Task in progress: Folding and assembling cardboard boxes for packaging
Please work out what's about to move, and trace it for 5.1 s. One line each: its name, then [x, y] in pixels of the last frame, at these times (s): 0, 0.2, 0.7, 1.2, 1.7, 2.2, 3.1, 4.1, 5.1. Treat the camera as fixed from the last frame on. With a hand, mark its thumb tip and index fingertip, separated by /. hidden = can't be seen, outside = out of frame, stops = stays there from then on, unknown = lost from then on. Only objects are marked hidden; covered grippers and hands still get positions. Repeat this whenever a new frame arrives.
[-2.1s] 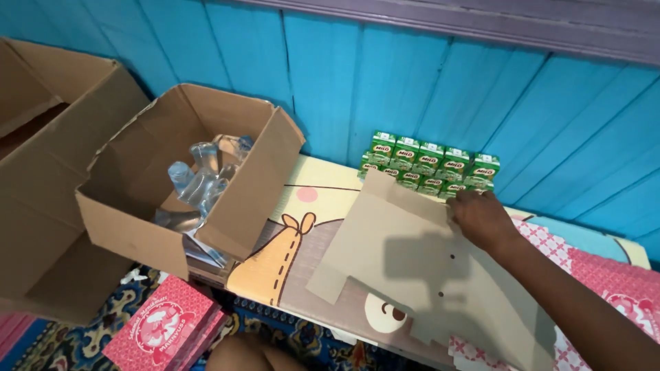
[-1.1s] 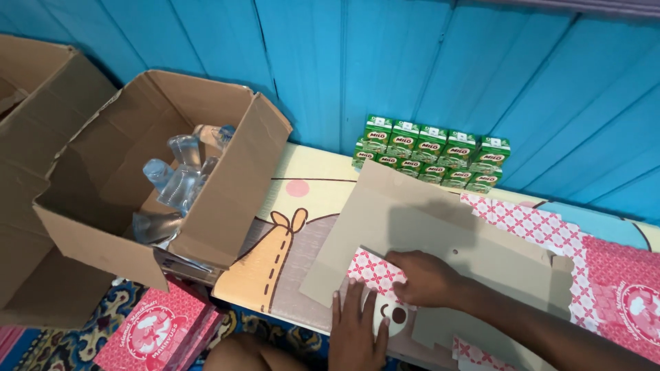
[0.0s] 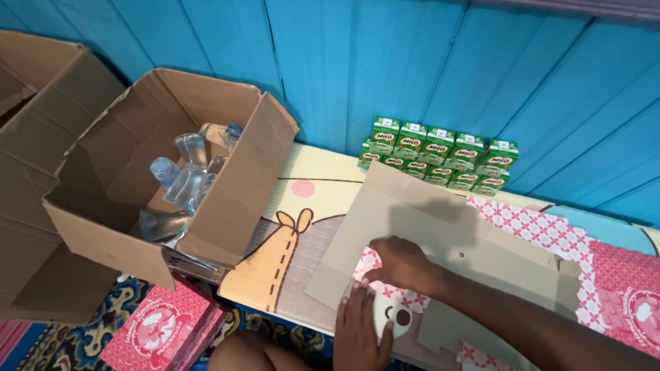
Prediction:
left hand: [392, 325]/[375, 295] [391, 325]/[372, 298] [389, 323]/[373, 295] [390, 323]/[373, 296] [391, 322]/[375, 294] [390, 322]/[379, 290] [389, 323]/[367, 287] [390, 322]/[363, 287] [387, 323]/[380, 287]
right hand: [370, 283]/[374, 256] [374, 284]/[381, 260] [387, 299]/[397, 269] [399, 305]/[408, 272] [415, 309]/[421, 280] [433, 317]/[435, 286] [393, 306]/[401, 273] [362, 282]/[373, 256] [412, 308]/[411, 260]

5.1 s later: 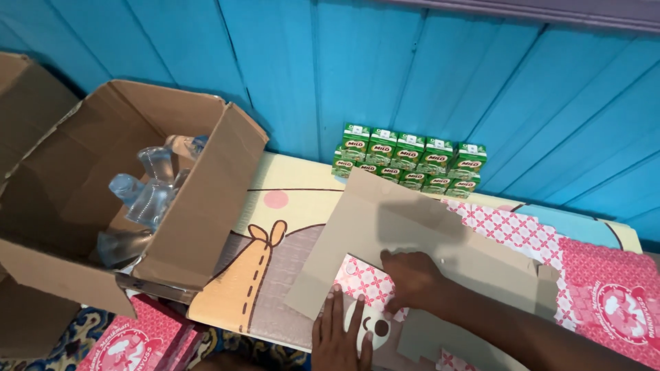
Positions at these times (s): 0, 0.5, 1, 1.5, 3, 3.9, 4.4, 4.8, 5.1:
flat cardboard box blank, grey inside with pink patterned outside: [428, 270] [429, 272] [457, 261] [473, 272] [475, 266] stops
left hand: [370, 334]/[361, 298] [371, 335]/[362, 299] [369, 352]/[369, 345] [360, 356]/[358, 327] [361, 305]/[357, 297] [357, 296]/[356, 294] stops
right hand: [394, 317]/[391, 268] [406, 320]/[408, 285] [448, 319]/[454, 308] [443, 341]/[421, 287] [385, 313]/[378, 283] [364, 308]/[379, 286] [391, 313]/[392, 282] [393, 312]/[396, 287] [385, 314]/[393, 281]

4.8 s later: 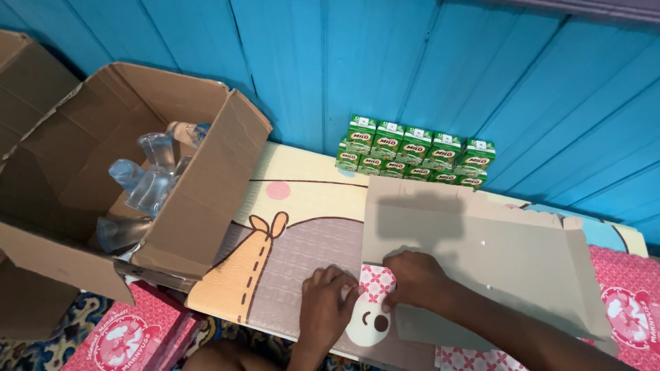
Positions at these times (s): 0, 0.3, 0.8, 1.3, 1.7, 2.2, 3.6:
right hand: [393, 308]/[396, 283] [384, 309]/[394, 277] [370, 313]/[381, 278] [363, 311]/[377, 277] [375, 312]/[389, 277] [389, 318]/[401, 282] [384, 313]/[392, 280]

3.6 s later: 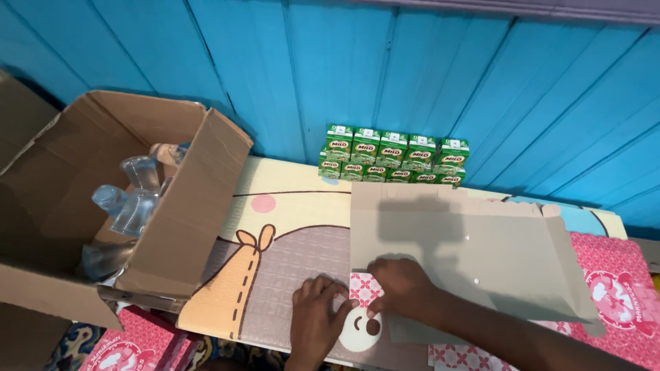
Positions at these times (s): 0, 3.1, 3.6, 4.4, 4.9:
flat cardboard box blank, grey inside with pink patterned outside: [464, 262] [455, 276] [450, 275] [440, 253] [443, 234]
right hand: [373, 316]/[379, 283] outside/[361, 344] [398, 322]/[390, 271] [362, 253]/[360, 217] [366, 248]/[363, 216]

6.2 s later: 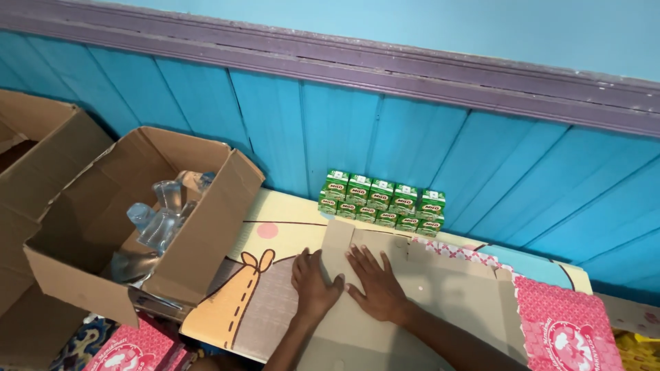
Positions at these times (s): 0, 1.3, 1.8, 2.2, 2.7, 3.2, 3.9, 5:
flat cardboard box blank, grey inside with pink patterned outside: [410, 307] [422, 305] [424, 307] [424, 303] [422, 305] [420, 310] [418, 313] [423, 310]
left hand: [342, 279]/[320, 253] [352, 297]/[348, 267] [363, 273]/[349, 245] [359, 272]/[353, 245] [359, 270]/[355, 247] [363, 274]/[356, 247] [343, 268]/[337, 246] [344, 288]/[344, 265]
right hand: [348, 287]/[349, 254] [350, 288]/[347, 250] [351, 294]/[348, 252] [355, 291]/[351, 256] [350, 294]/[348, 270] [347, 310]/[342, 274] [344, 298]/[347, 266] [344, 316]/[345, 281]

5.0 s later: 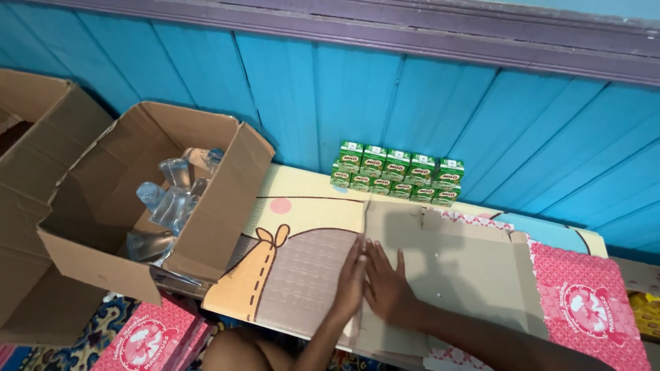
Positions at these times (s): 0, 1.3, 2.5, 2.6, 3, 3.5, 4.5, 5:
left hand: [363, 260]/[361, 237] [377, 288]/[364, 255] [368, 250]/[358, 224] [375, 249]/[364, 222] [381, 242]/[375, 220] [381, 263]/[369, 235] [377, 250]/[361, 226] [376, 244]/[361, 218]
right hand: [363, 287]/[363, 254] [363, 322]/[358, 279] [366, 256]/[363, 221] [363, 262]/[360, 225] [365, 262]/[361, 232] [384, 226]/[370, 215] [375, 231]/[373, 213] [376, 232]/[373, 213]

